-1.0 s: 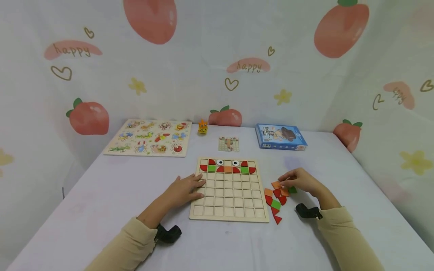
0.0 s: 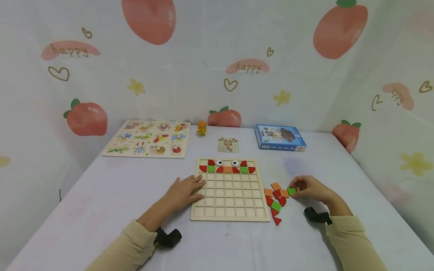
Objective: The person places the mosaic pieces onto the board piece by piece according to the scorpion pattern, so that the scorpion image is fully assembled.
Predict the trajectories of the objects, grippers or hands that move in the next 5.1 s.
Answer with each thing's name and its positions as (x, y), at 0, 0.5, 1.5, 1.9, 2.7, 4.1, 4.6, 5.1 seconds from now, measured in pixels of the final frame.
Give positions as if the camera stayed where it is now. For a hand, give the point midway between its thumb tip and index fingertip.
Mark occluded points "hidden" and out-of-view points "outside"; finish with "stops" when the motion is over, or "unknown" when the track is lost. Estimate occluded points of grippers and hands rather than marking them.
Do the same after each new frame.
green square mosaic piece: (292, 191) (292, 191) (279, 177) (263, 172) (237, 174) stops
right hand: (289, 193) (289, 193) (277, 176) (261, 172) (236, 173) (237, 174) (256, 180) (269, 193)

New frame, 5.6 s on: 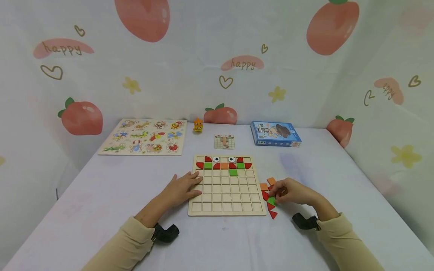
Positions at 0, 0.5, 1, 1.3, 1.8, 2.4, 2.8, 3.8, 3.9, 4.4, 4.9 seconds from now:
green square mosaic piece: (272, 201) (272, 201) (272, 202) (273, 201) (271, 199) (257, 184) (243, 178) (217, 172) stops
right hand: (271, 201) (272, 203) (272, 203) (272, 203) (272, 199) (257, 185) (243, 177) (216, 171) (216, 171) (215, 171) (222, 169)

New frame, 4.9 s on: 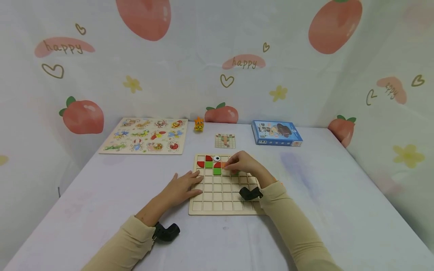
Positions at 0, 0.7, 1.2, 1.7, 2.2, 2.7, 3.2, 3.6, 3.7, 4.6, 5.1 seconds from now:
right hand: (223, 168) (244, 174) (264, 183) (279, 195) (280, 198) (277, 196) (278, 198) (276, 199) (275, 199) (269, 197) (269, 196)

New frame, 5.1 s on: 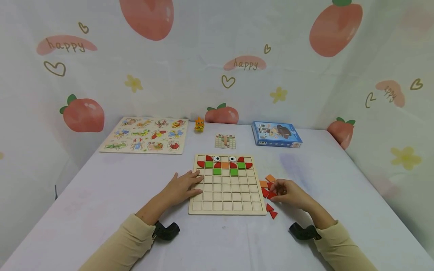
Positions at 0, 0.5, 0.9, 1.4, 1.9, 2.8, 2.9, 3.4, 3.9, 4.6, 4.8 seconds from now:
red quarter-circle mosaic piece: (271, 194) (264, 185) (251, 178) (238, 177) (234, 178) stops
right hand: (269, 197) (262, 185) (247, 177) (236, 176) (234, 177) (236, 176) (237, 176) (252, 178) (266, 186) stops

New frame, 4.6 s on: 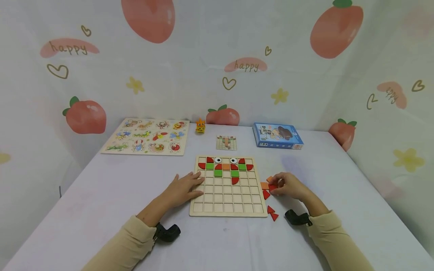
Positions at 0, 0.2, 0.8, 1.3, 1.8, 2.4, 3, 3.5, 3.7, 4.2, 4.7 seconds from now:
red quarter-circle mosaic piece: (273, 187) (273, 187) (264, 182) (242, 177) (224, 178) (219, 180) stops
right hand: (269, 190) (270, 190) (262, 182) (240, 177) (223, 177) (216, 180) (216, 180) (216, 182) (216, 182) (216, 181) (224, 180)

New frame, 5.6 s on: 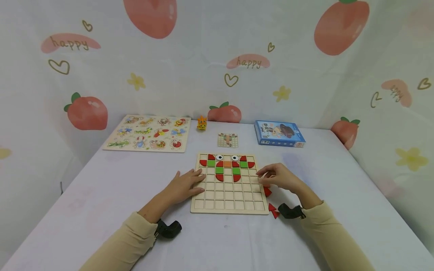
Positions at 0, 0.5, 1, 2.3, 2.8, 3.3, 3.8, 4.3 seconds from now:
orange square mosaic piece: (281, 184) (281, 184) (282, 184) (258, 173) (240, 168) (229, 167) stops
right hand: (256, 180) (277, 184) (281, 186) (257, 173) (238, 168) (228, 167) stops

